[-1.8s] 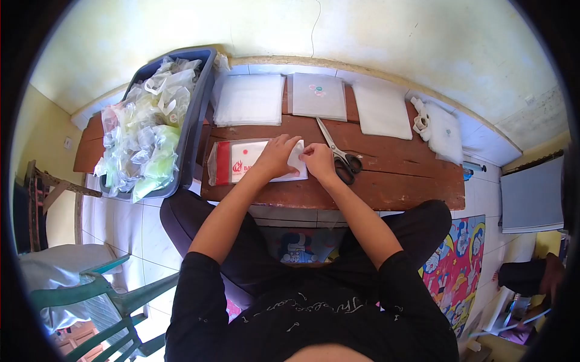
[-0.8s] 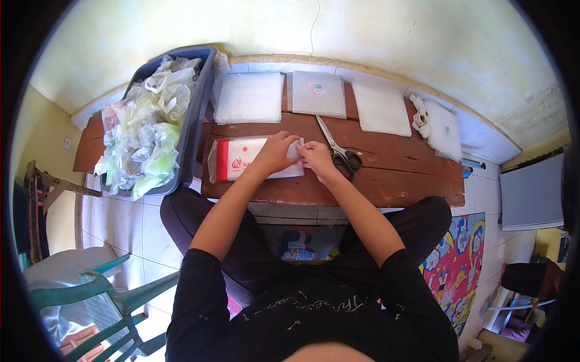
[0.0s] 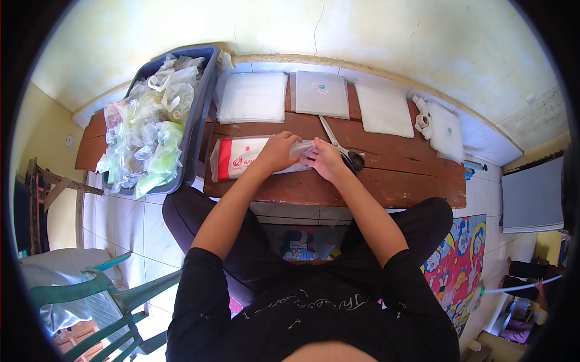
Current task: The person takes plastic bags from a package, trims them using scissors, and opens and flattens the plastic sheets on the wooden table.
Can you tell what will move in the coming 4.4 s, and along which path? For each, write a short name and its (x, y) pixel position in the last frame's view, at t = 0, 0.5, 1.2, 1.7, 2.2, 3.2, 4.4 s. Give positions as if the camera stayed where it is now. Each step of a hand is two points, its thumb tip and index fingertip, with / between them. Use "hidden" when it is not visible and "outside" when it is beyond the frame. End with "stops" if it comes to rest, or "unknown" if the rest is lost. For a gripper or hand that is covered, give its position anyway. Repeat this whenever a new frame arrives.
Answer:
clear plastic bag: (301, 152) (301, 155) (300, 156) (311, 157) (310, 157) (319, 155) (372, 114)
left hand: (298, 159)/(299, 142) (298, 161)/(300, 142) (299, 162)/(299, 142) (296, 161)/(299, 145) (297, 161)/(299, 146) (295, 159)/(297, 146) (313, 170)/(317, 153)
right hand: (315, 137)/(307, 141) (306, 142)/(298, 144) (307, 145)/(299, 148) (330, 140)/(326, 144) (321, 145)/(314, 146) (343, 137)/(337, 141) (417, 114)/(409, 107)

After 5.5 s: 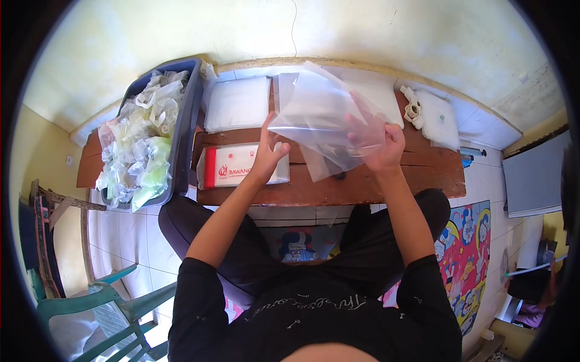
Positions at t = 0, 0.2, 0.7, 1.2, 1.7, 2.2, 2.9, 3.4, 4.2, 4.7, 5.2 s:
clear plastic bag: (326, 119) (334, 142) (324, 153) (314, 143) (320, 154) (323, 147) (324, 140) (324, 149) (330, 147) (329, 134) (320, 148)
left hand: (289, 144)/(278, 116) (291, 146)/(292, 141) (284, 164)/(289, 149) (268, 142)/(269, 131) (277, 157)/(279, 145) (285, 148)/(276, 131) (282, 143)/(269, 127) (273, 150)/(270, 129) (341, 159)/(336, 139) (348, 161)/(341, 139) (337, 177)/(336, 154)
right hand: (391, 123)/(366, 100) (385, 122)/(369, 107) (376, 124)/(370, 124) (372, 131)/(371, 131) (369, 127)/(370, 127) (377, 132)/(377, 133) (366, 121)/(369, 120) (385, 135)/(385, 135) (364, 122)/(370, 119) (363, 117)/(368, 111) (292, 168)/(297, 163)

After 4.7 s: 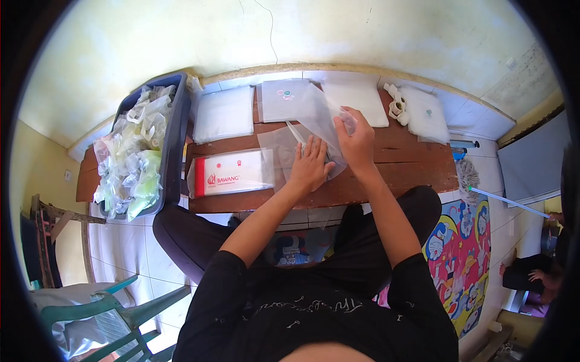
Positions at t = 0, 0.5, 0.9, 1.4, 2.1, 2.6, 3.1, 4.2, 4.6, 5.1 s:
clear plastic bag: (308, 138) (301, 152) (293, 153) (294, 157) (295, 146) (287, 141) (284, 159) stops
black-handled scissors: (312, 153) (312, 153) (312, 153) (312, 153) (312, 153) (312, 153) (312, 153) (310, 155) (308, 153) (326, 154)
left hand: (331, 163)/(323, 141) (321, 180)/(320, 157) (294, 197)/(294, 179) (283, 175)/(278, 173) (272, 159)/(261, 156) (259, 148)/(264, 150) (262, 158)/(261, 155) (252, 151)/(252, 153) stops
right hand: (338, 117)/(343, 111) (272, 172)/(277, 167) (309, 147)/(316, 141) (321, 161)/(332, 146) (331, 150)/(324, 129) (327, 148)/(323, 129) (317, 160)/(319, 148) (321, 165)/(318, 154) (315, 172)/(315, 156) (337, 161)/(338, 156)

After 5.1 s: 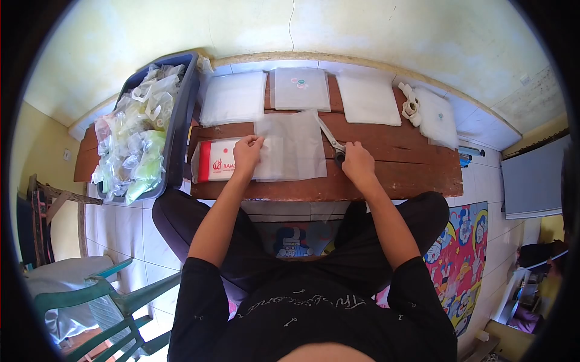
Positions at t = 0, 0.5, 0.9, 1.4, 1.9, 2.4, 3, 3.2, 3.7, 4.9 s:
black-handled scissors: (339, 148) (359, 147) stops
right hand: (349, 155)/(349, 151) (305, 162)/(307, 144) (309, 158)/(317, 137) (314, 152)/(322, 133) (301, 161)/(308, 140) (296, 156)/(303, 134) (296, 156)/(303, 135) (296, 156)/(303, 135) (324, 136)/(333, 127) (322, 141)/(330, 132)

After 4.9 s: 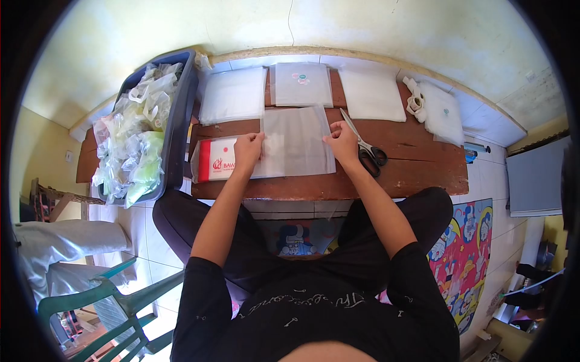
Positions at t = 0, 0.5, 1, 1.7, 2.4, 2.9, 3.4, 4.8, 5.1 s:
left hand: (263, 135)/(265, 140) (266, 133)/(265, 134) (269, 133)/(268, 135) (270, 140)/(269, 137) (274, 137)/(274, 137) (275, 142)/(270, 134) (273, 143)/(266, 131) (265, 142)/(258, 131) (263, 138)/(254, 124)

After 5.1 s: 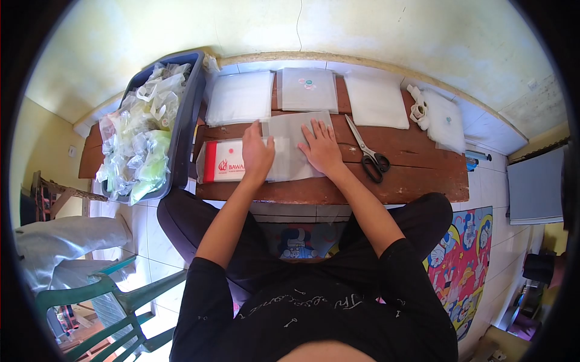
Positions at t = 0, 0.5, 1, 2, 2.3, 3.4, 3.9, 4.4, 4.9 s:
black-handled scissors: (367, 152) (367, 152) (367, 152) (366, 153) (366, 166) (353, 210) (353, 216) (353, 211) (357, 214)
left hand: (269, 142)/(260, 127) (304, 137)/(301, 121) (302, 138)/(299, 123) unknown
right hand: (300, 145)/(305, 125) (305, 143)/(305, 125) (304, 143)/(305, 124) (370, 168)/(373, 155) (369, 181)/(372, 170) (352, 224)/(361, 213) (351, 230)/(361, 219) (351, 225)/(362, 216) (354, 229)/(366, 220)

